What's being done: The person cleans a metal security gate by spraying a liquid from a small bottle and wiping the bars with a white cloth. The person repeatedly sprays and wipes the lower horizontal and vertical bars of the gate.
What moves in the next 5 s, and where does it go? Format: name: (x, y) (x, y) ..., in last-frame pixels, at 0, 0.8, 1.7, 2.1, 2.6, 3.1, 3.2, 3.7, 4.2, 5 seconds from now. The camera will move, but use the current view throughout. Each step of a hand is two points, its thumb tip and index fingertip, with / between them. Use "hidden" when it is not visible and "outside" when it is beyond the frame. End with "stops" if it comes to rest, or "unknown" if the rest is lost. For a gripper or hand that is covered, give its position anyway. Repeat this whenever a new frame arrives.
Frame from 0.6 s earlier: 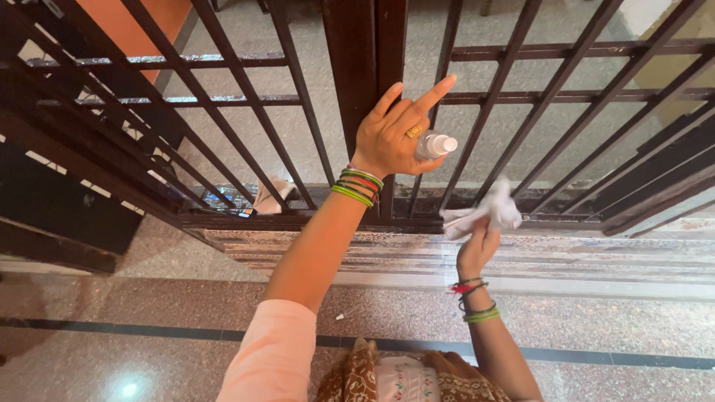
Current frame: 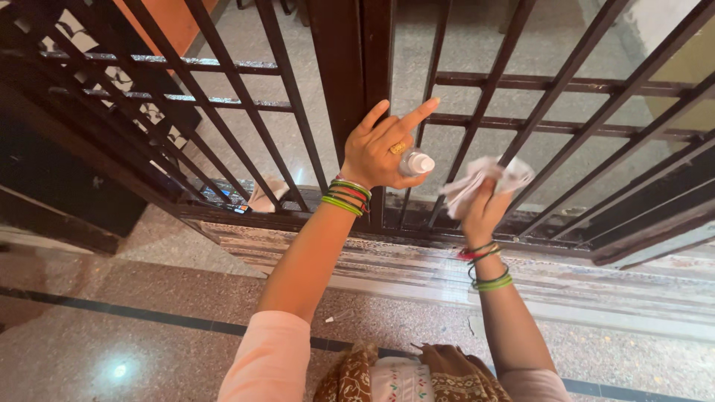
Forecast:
white cloth: (485, 181) (459, 168) (436, 182) (439, 184) (438, 226) (434, 147) (434, 137) (398, 206) (412, 230) (438, 178)
left hand: (428, 159)/(398, 151) (436, 160)/(400, 152) (434, 161)/(396, 152) (433, 159)/(397, 153) (435, 162)/(400, 154) (434, 170)/(400, 156) (434, 173)/(402, 154) (427, 175)/(396, 164) (428, 176)/(398, 162) (428, 167)/(398, 154)
right hand: (489, 180)/(489, 171) (472, 179)/(477, 158) (447, 184)/(453, 161) (441, 183)/(436, 175) (434, 233)/(434, 220) (435, 151)/(427, 132) (435, 143)/(424, 127) (413, 190)/(415, 174) (413, 239)/(416, 228) (442, 177)/(438, 169)

